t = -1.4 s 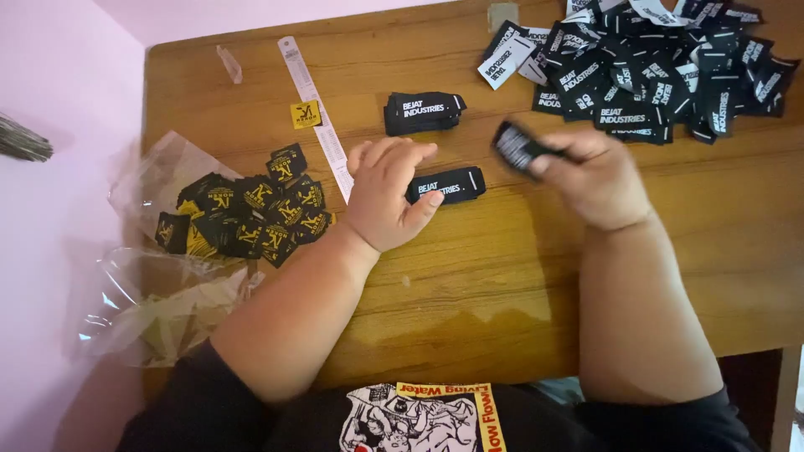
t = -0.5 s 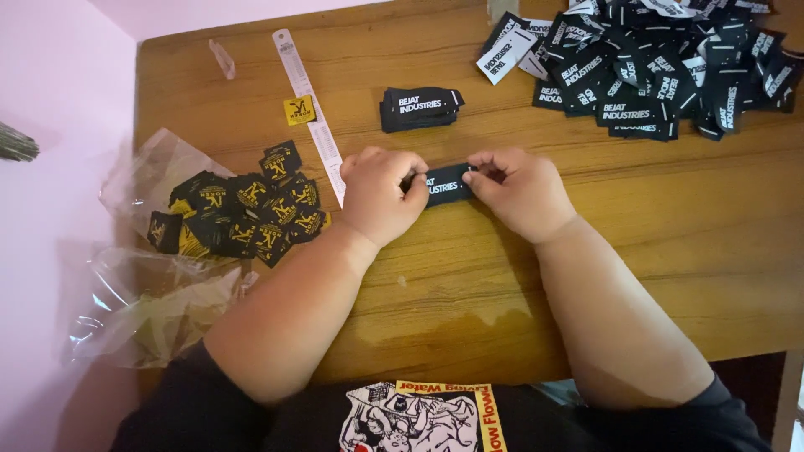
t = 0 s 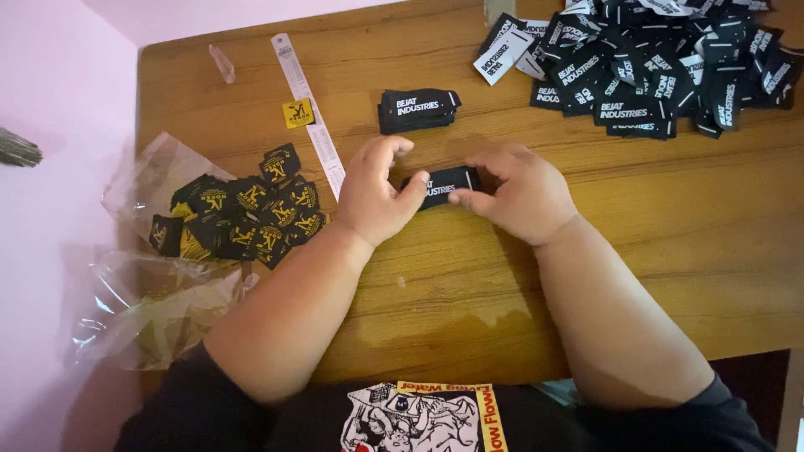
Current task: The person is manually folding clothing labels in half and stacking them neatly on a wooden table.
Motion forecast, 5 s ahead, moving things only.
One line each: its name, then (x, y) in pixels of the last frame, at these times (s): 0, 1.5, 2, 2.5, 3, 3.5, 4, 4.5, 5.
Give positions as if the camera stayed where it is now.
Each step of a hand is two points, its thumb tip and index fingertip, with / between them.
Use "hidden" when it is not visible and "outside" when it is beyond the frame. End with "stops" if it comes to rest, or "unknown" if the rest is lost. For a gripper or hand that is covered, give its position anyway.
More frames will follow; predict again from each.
black Bejat Industries label: (627, 110) hidden (625, 115) (544, 97) (442, 180) stops
left hand: (422, 177)/(409, 149) (447, 206)/(432, 147) (441, 205)/(441, 165) (445, 215)/(422, 134) (427, 177)/(430, 167) (427, 181)/(426, 168) (445, 211)/(454, 165) (445, 213)/(449, 187) (444, 212)/(449, 189)
right hand: (456, 191)/(468, 156) (598, 112)/(599, 109) (637, 120)/(654, 97) (553, 127)/(564, 121) (470, 173)/(474, 173) (466, 182)/(477, 155) (567, 123)/(574, 98) (565, 125)/(574, 108) (561, 123)/(564, 111)

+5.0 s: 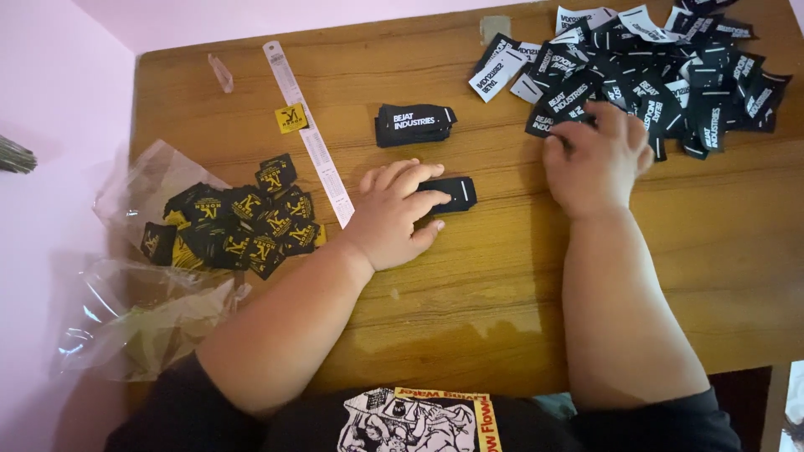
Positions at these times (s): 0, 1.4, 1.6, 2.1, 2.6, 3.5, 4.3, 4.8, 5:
black Bejat Industries label: (553, 127) (563, 110) (504, 139) (441, 220) (452, 217) (438, 197) (436, 199) (433, 194) (430, 188)
left hand: (438, 226)/(443, 204) (439, 226)/(444, 204) (452, 231)/(453, 192) (451, 250)/(449, 207) (443, 224)/(452, 222) (423, 194)/(425, 189) (431, 217)/(429, 203) (433, 209)/(430, 148) (434, 188)/(430, 122)
right hand: (553, 142)/(556, 130) (575, 121)/(577, 113) (535, 147)/(532, 145) (453, 241)/(446, 215) (459, 209)/(452, 182) (468, 181)/(467, 171) (452, 214)/(447, 203) (450, 211)/(446, 195) (454, 204)/(454, 190)

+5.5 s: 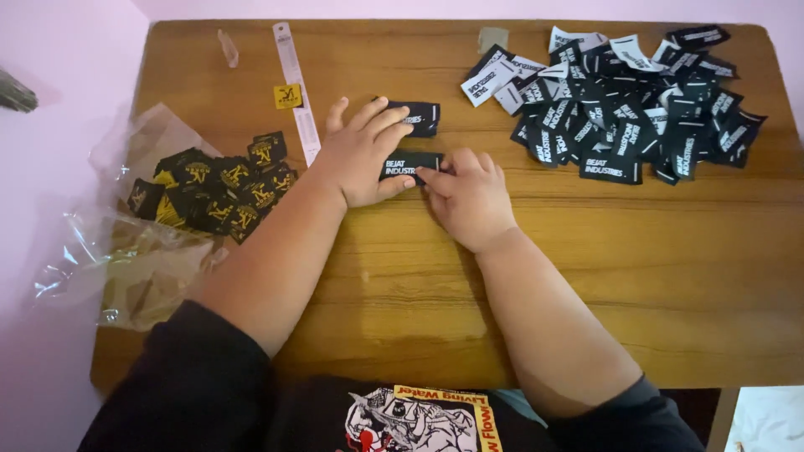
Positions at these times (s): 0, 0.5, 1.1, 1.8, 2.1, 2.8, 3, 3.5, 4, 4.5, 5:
black Bejat Industries label: hidden hidden hidden (537, 114) (443, 193) (407, 205) (408, 200) (409, 183) (406, 182) (408, 171) (412, 176)
left hand: (413, 181)/(408, 129) (399, 183)/(396, 153) (408, 176)/(400, 152) (419, 182)/(412, 150) (423, 193)/(421, 152) (401, 185)/(403, 180) (395, 181)/(393, 169) (393, 181)/(400, 166) (394, 181)/(394, 164) (386, 168)/(381, 155) (392, 181)/(405, 172)
right hand: (430, 189)/(426, 177) (431, 181)/(444, 182) (491, 154)/(499, 155) (555, 131)/(561, 115) (452, 209)/(439, 192) (401, 224)/(401, 187) (421, 212)/(423, 198) (433, 178)/(440, 161) (432, 178)/(434, 167) (440, 166)/(441, 151) (413, 205)/(417, 175)

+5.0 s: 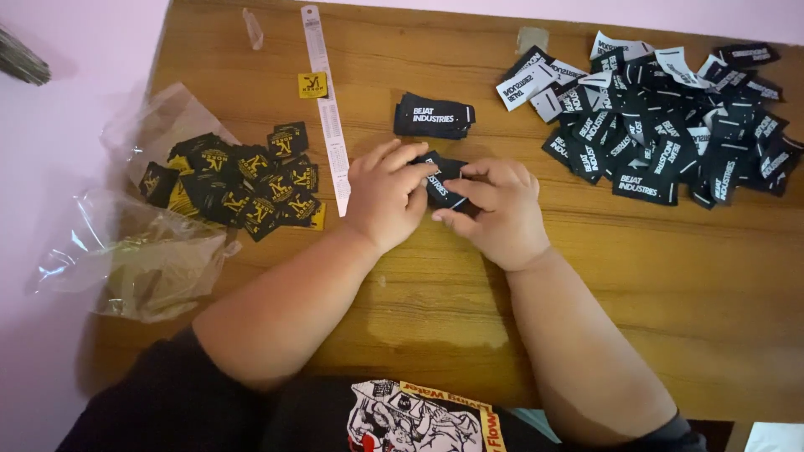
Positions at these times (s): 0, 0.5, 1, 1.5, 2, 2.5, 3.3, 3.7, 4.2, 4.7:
black Bejat Industries label: hidden hidden hidden hidden (592, 164) (589, 138) (471, 210) (444, 202) (448, 171) (440, 170)
left hand: (419, 185)/(433, 176) (423, 189)/(425, 176) (422, 186)/(423, 164) (422, 187)/(424, 164) (426, 184)/(418, 151) (424, 184)/(419, 150) (458, 224)/(454, 180) (435, 194)/(427, 148) (424, 174)/(421, 148) (418, 177)/(420, 167)
right hand: (439, 211)/(446, 181) (454, 199)/(457, 181) (466, 185)/(464, 177) (460, 192)/(463, 183) (585, 169)/(588, 161) (606, 162)/(595, 147) (470, 224)/(463, 195) (441, 231)/(435, 214) (479, 178)/(497, 167) (473, 175)/(472, 163)

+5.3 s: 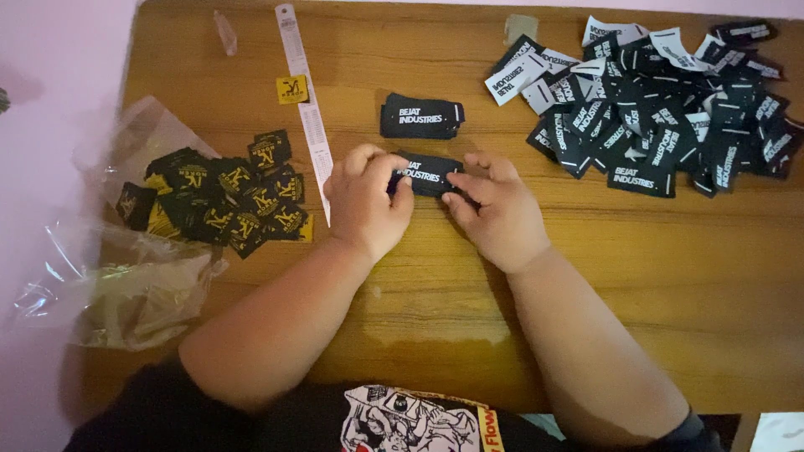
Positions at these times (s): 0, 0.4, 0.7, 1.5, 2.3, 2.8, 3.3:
black Bejat Industries label: hidden hidden hidden (579, 149) (441, 192) (419, 223) (418, 238)
left hand: (404, 183)/(401, 166) (413, 183)/(403, 156) (417, 194)/(405, 148) (423, 200)/(403, 149) (439, 214)/(428, 167) (429, 233)/(435, 177) (414, 224)/(414, 191)
right hand: (451, 194)/(453, 173) (445, 206)/(447, 179) (448, 204)/(448, 174) (561, 150)/(569, 139) (461, 216)/(442, 189) (437, 228)/(420, 214) (467, 232)/(458, 222)

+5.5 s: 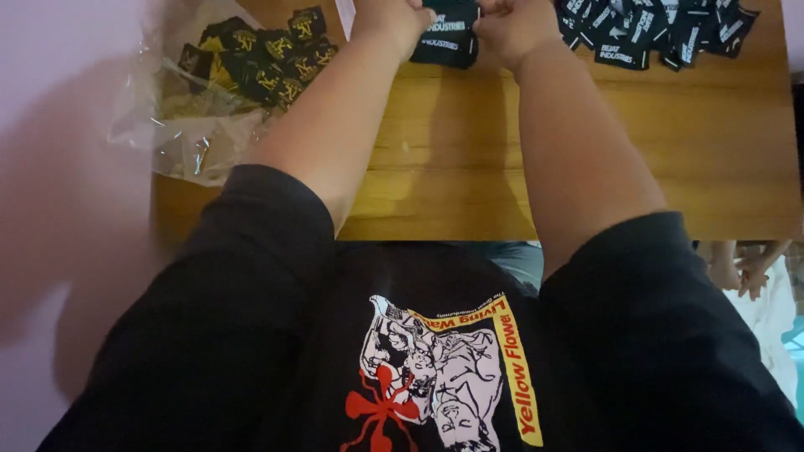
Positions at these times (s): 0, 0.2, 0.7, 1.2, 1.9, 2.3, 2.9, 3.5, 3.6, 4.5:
black Bejat Industries label: hidden hidden hidden hidden outside (476, 74) (444, 30) (447, 38) stops
right hand: (479, 25)/(487, 19) (474, 35)/(479, 31) (560, 23)/(562, 8) (620, 34)/(617, 48) (588, 9)/outside (488, 81)/(504, 75) (468, 39)/(478, 17) (466, 55)/(476, 37) (468, 55)/(478, 37) (460, 73)/(469, 11)

